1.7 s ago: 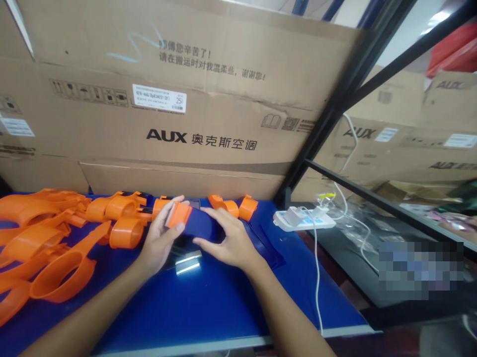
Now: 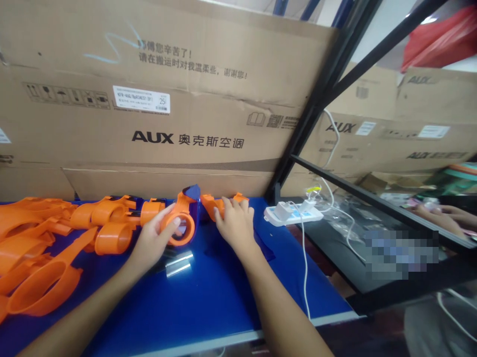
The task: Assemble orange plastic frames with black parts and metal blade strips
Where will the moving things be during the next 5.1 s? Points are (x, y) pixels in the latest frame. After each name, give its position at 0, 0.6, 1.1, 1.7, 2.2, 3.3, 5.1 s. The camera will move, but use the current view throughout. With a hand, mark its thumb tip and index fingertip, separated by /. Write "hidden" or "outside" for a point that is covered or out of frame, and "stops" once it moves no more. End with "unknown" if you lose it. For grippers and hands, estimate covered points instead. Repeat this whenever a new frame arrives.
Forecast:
orange plastic frame: (180, 222) (189, 204) (213, 196) (219, 203) (210, 203) stops
orange plastic frame: (212, 205) (224, 199) (249, 184) (238, 187) (192, 199) (177, 220) (157, 231)
left hand: (178, 217)/(175, 204) (188, 198)/(187, 194) (215, 188)/(210, 189) (229, 199)/(217, 199) (190, 200)/(193, 184) (167, 198)/(185, 201) (155, 203)/(164, 221)
right hand: (215, 206)/(219, 198) (229, 192)/(231, 190) (267, 184)/(270, 183) (257, 185)/(259, 184) (205, 207)/(199, 217) (182, 223)/(180, 243) (192, 241)/(188, 246)

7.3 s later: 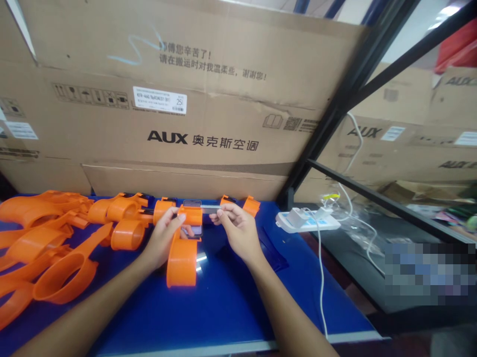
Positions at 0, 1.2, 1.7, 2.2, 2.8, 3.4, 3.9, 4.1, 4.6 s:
orange plastic frame: (183, 251) (188, 255) (177, 243) (167, 232) (191, 259) (177, 244) (177, 249) (174, 254) (181, 262)
metal blade strip: (209, 209) (194, 209) (184, 201) (174, 194) (196, 210) (186, 203) (189, 205) (189, 207) (184, 212)
black plastic part: hidden hidden (185, 250) (195, 232) (199, 216) (187, 208) (189, 210) (190, 212) (185, 216)
right hand: (218, 209)/(219, 210) (209, 217)/(203, 210) (180, 258)/(185, 252) (197, 236)/(196, 231) (209, 221)/(205, 213) (216, 224)/(210, 216) (212, 233)/(211, 230) (214, 228)/(211, 226) (210, 215)/(215, 216)

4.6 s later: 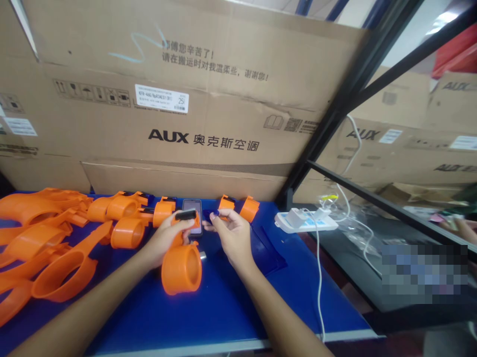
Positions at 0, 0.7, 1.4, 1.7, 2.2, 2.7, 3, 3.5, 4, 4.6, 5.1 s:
orange plastic frame: (181, 261) (187, 261) (189, 261) (183, 265) (180, 275) (180, 274) (175, 250) (170, 250) (174, 259) (187, 271) (191, 259)
large dark blue plastic piece: hidden hidden hidden hidden hidden hidden hidden hidden (238, 220) (235, 230) (200, 218)
small dark blue plastic piece: (211, 220) (199, 217) (198, 216) (198, 220) (196, 228) (194, 227) (179, 207) (167, 205) (176, 211) (183, 219) (174, 213)
left hand: (194, 218)/(190, 220) (194, 221)/(190, 220) (194, 220)/(189, 221) (198, 230)/(196, 210) (203, 238)/(207, 217) (203, 233)/(205, 217) (182, 206)/(194, 206) (172, 203)/(189, 198) (178, 208)/(194, 207) (188, 220)/(201, 211) (180, 214)/(192, 206)
right hand: (211, 214)/(215, 215) (204, 226)/(195, 214) (204, 231)/(195, 211) (209, 220)/(204, 207) (202, 222)/(202, 216) (202, 218)/(203, 219) (214, 219)/(210, 221) (205, 262)/(204, 257) (234, 220)/(237, 216) (240, 214)/(234, 210) (206, 227)/(198, 211)

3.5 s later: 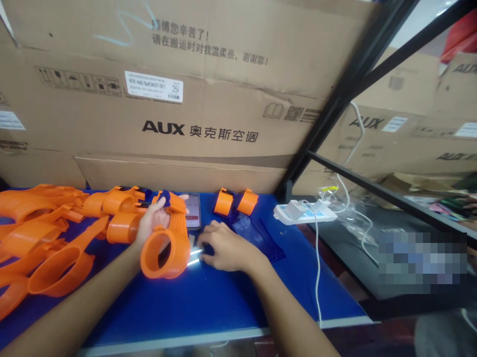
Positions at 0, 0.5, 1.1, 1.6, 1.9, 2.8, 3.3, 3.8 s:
orange plastic frame: (167, 244) (171, 252) (185, 264) (189, 252) (199, 241) (197, 233) (180, 209) (177, 208)
large dark blue plastic piece: hidden (237, 213) (233, 223) (197, 211) (201, 208) (200, 212) (200, 223) (196, 221)
small dark blue plastic piece: (163, 198) (172, 205) (180, 213) (170, 207) (175, 207) (173, 208) hidden hidden
left hand: (168, 197)/(186, 192) (174, 202)/(191, 200) (185, 213)/(199, 204) (177, 207)/(190, 199) (182, 208)/(183, 195) (180, 209)/(178, 189) (186, 212)/(180, 194) (184, 210)/(179, 196)
right hand: (204, 255)/(202, 250) (233, 212)/(235, 209) (238, 207)/(232, 202) (203, 220)/(195, 204) (204, 219)/(201, 203) (202, 223)/(201, 202) (200, 232)/(199, 206) (200, 231)/(201, 203)

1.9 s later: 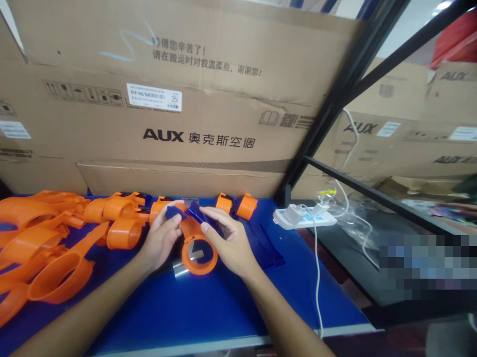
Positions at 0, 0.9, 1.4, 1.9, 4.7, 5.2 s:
orange plastic frame: (197, 246) (195, 238) (178, 214) (175, 213) hidden (95, 268)
orange plastic frame: (13, 298) (13, 298) (13, 298) (13, 298) (67, 242) (77, 237)
large dark blue plastic piece: (198, 213) (197, 217) (198, 228) (194, 227) hidden hidden
left hand: (181, 214)/(181, 200) (178, 214)/(176, 194) (185, 217)/(179, 199) (182, 215)/(177, 201) (73, 261)/(75, 257) (75, 256)/(68, 249)
right hand: (202, 224)/(198, 209) (200, 228)/(199, 207) (198, 237)/(197, 211) (198, 236)/(199, 208) unknown

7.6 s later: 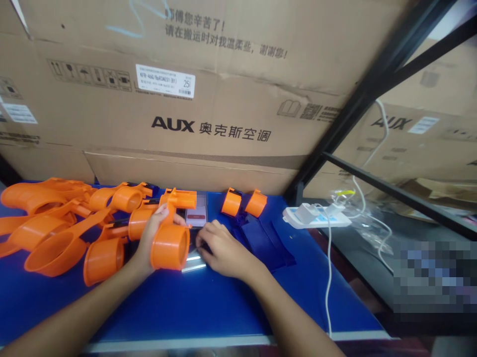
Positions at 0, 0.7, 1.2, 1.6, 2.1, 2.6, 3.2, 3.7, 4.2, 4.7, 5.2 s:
orange plastic frame: (171, 237) (171, 252) (172, 255) (173, 260) (173, 265) (171, 272) (181, 263) (171, 262) (170, 258) (180, 259) (194, 276)
metal blade strip: hidden (215, 217) (214, 215) (217, 213) (219, 216) (220, 224) (206, 207) (188, 205) (185, 202) (187, 204) (197, 215)
black plastic part: hidden hidden hidden hidden hidden hidden hidden hidden (194, 238) (210, 212) (201, 222)
left hand: (170, 207)/(180, 223) (178, 209)/(179, 226) (181, 210)/(178, 224) (183, 214)/(181, 226) (184, 217)/(183, 240) (189, 223)/(184, 247) (184, 218)/(184, 234) (177, 215)/(175, 237) (175, 212)/(175, 235) (182, 215)/(182, 225) (197, 231)/(198, 221)
right hand: (203, 248)/(199, 248) (208, 217)/(213, 221) (209, 217)/(215, 220) (211, 215)/(216, 218) (212, 219)/(220, 226) (214, 227)/(226, 235) (217, 215)/(212, 209) (206, 229)/(199, 210) (195, 250)/(194, 245) (218, 218)/(216, 211) (211, 228)/(205, 217)

